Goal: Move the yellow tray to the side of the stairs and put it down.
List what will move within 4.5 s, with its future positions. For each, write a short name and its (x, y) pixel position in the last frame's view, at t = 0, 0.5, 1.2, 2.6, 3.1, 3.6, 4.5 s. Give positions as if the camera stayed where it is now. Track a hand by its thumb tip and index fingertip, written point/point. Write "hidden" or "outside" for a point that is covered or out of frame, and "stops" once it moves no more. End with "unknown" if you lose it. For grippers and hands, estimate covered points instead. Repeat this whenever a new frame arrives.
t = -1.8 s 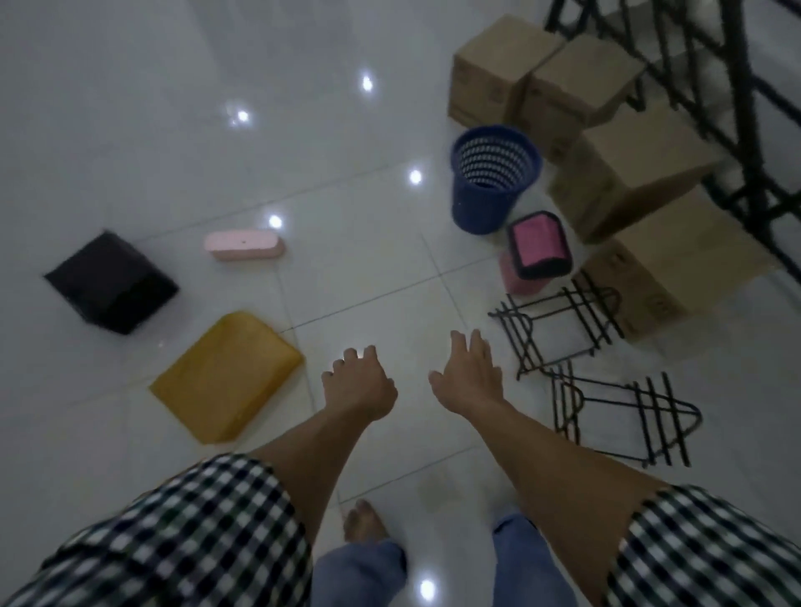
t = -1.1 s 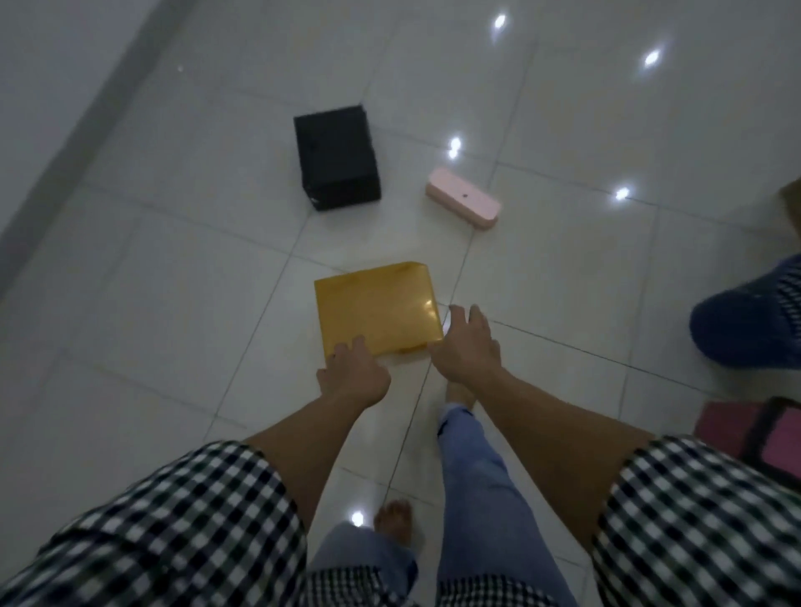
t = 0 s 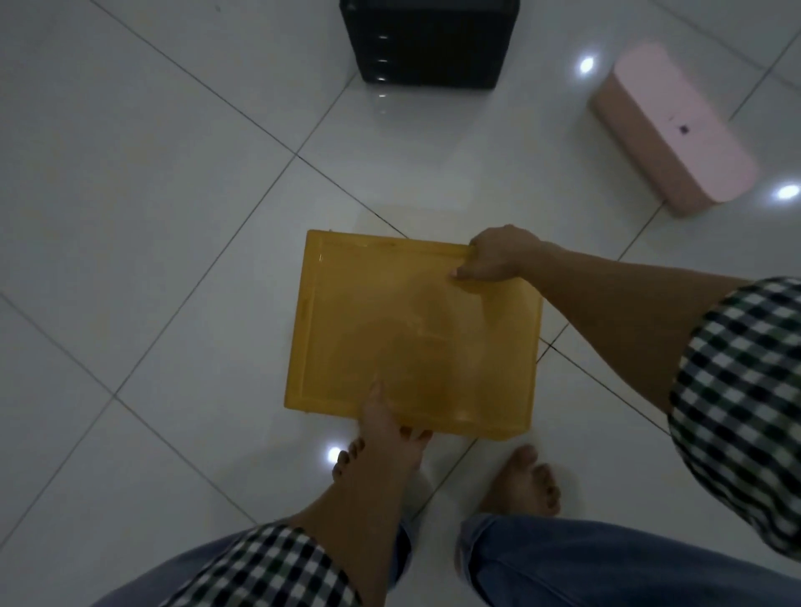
yellow plastic tray: (414, 333) (424, 336) outside outside outside outside outside
right hand: (448, 269)/(474, 246) (479, 259)/(497, 267) unknown

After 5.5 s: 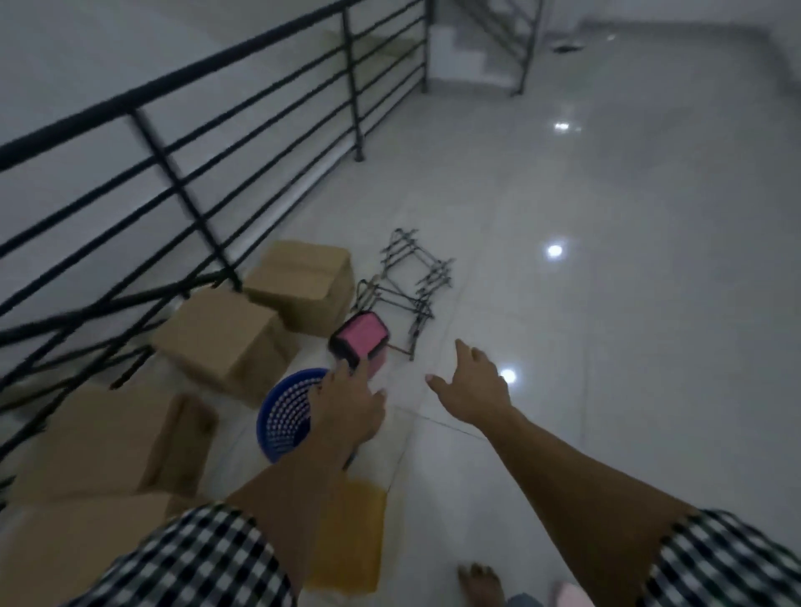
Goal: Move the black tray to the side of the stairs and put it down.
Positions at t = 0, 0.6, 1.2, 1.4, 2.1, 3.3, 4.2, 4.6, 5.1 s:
left hand: (381, 385)/(361, 351) outside outside outside outside outside outside outside outside
right hand: (427, 372)/(462, 338) outside outside outside outside outside outside outside outside

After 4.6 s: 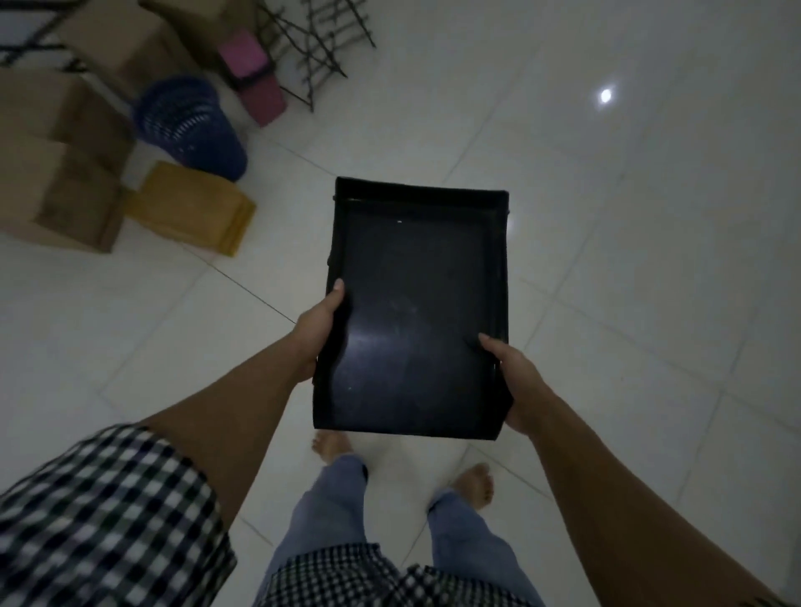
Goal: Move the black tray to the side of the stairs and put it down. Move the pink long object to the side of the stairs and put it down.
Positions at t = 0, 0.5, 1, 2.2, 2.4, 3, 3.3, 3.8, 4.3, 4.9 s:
black plastic tray: (416, 309) (216, 219) (99, 184) (109, 261) (124, 262) (148, 267) (148, 259) stops
left hand: (345, 282)/(361, 308) (119, 188)/(175, 223) (2, 173)/(63, 211) (73, 277)/(100, 293) (88, 278)/(112, 292) (134, 285)/(145, 298) (103, 256)/(100, 266) (8, 177)/(6, 164) (108, 227)/(116, 191) (254, 340)/(279, 293)
right hand: (474, 338)/(464, 351) (267, 223)/(272, 243) (140, 167)/(155, 190) (134, 239)/(160, 243) (152, 240)/(173, 243) (176, 242)/(188, 240) (132, 230)/(151, 229) (40, 164)/(73, 137) (142, 237)/(192, 215) (283, 366)/(345, 371)

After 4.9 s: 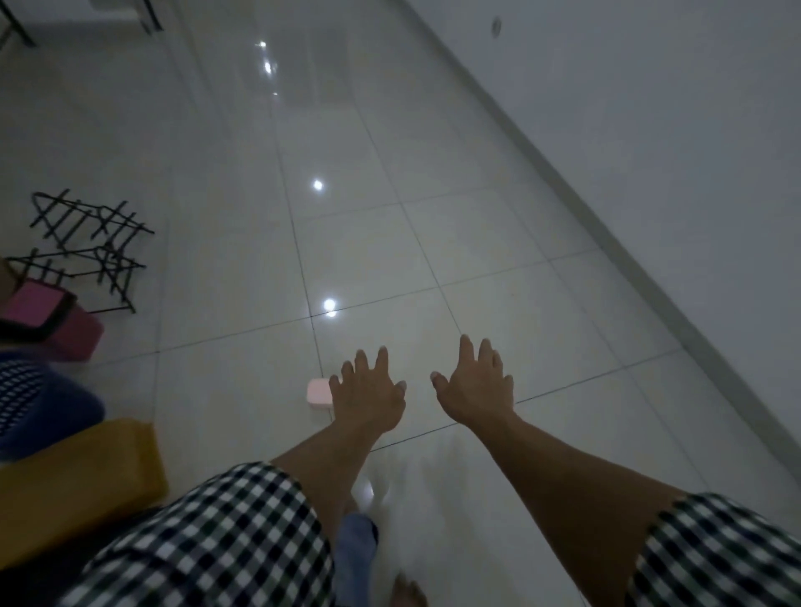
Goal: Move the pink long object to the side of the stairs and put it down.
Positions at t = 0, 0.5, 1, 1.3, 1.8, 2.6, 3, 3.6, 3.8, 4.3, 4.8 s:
long pink case: (323, 393) (323, 393) (323, 393) (323, 393) (343, 397) (284, 386) (214, 382) (165, 355) stops
left hand: (402, 377)/(379, 342) (360, 346)/(343, 326) (338, 373)/(317, 370) (341, 397)/(323, 398) (346, 400)/(328, 405) (275, 383)/(266, 395) (195, 378)/(193, 384) (155, 352)/(155, 354) (158, 356)/(155, 358) (153, 357)/(149, 365) (83, 332)/(62, 346)
right hand: (435, 370)/(469, 335) (384, 341)/(409, 316) (361, 374)/(367, 350) (357, 396)/(355, 367) (355, 409)/(349, 376) (277, 395)/(286, 364) (193, 387)/(213, 354) (157, 358)/(165, 336) (162, 364)/(167, 344) (158, 365)/(160, 340) (85, 319)/(86, 289)

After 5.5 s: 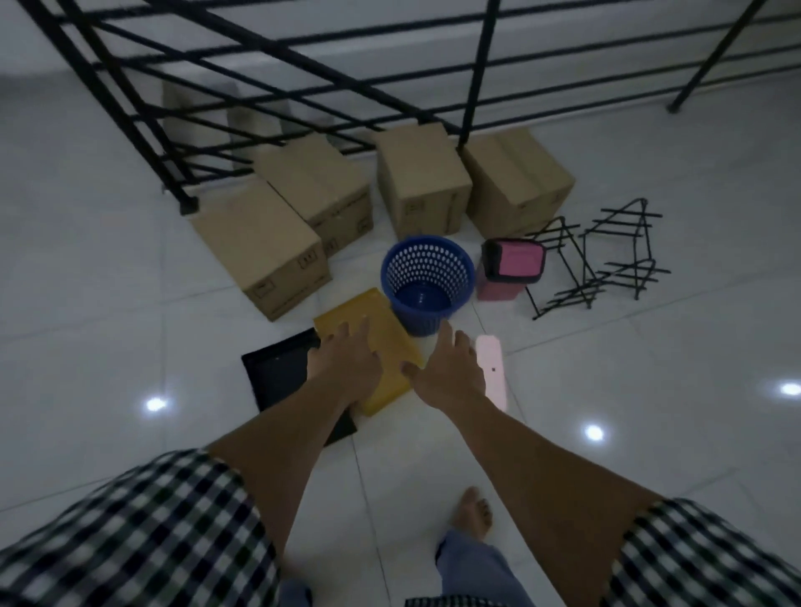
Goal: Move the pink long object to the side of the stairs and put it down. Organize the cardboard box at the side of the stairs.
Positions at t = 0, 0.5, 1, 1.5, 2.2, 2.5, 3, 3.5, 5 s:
brown cardboard box: (260, 247) (260, 247) (260, 247) (260, 247) (261, 244) (267, 248) (251, 232) (229, 216) (237, 191)
left hand: (378, 348)/(363, 311) (134, 362)/(133, 324) (87, 286)/(90, 258) (126, 201)/(136, 182) (238, 234)/(243, 218) (246, 236)/(250, 222) (229, 219)/(236, 209) (212, 223)/(207, 208) (212, 215)/(206, 185)
right hand: (402, 361)/(447, 316) (155, 365)/(231, 329) (106, 288)/(169, 266) (146, 207)/(192, 201) (268, 227)/(290, 229) (278, 230)/(300, 235) (253, 225)/(284, 224) (225, 209)/(267, 208) (241, 201)/(267, 198)

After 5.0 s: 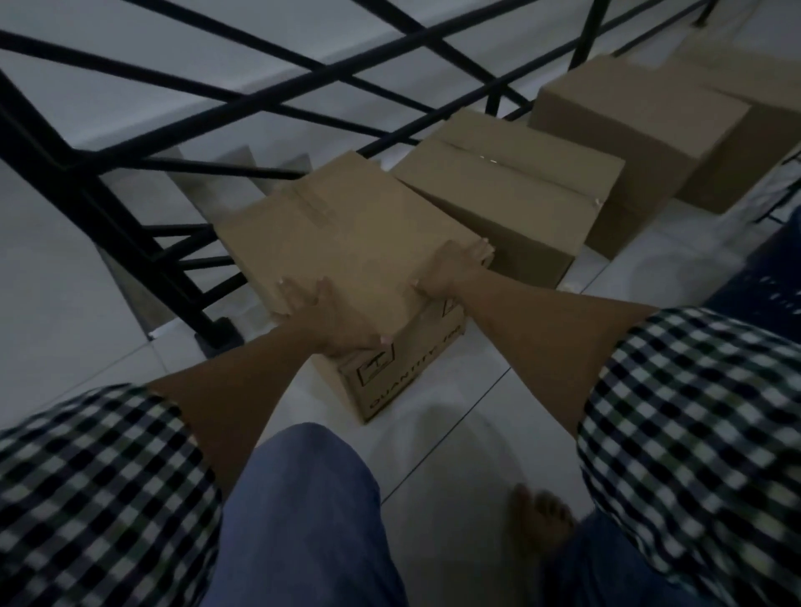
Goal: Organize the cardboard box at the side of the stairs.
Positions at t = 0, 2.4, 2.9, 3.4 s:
brown cardboard box: (354, 269) (259, 298) stops
brown cardboard box: (513, 194) hidden (467, 188) (456, 167)

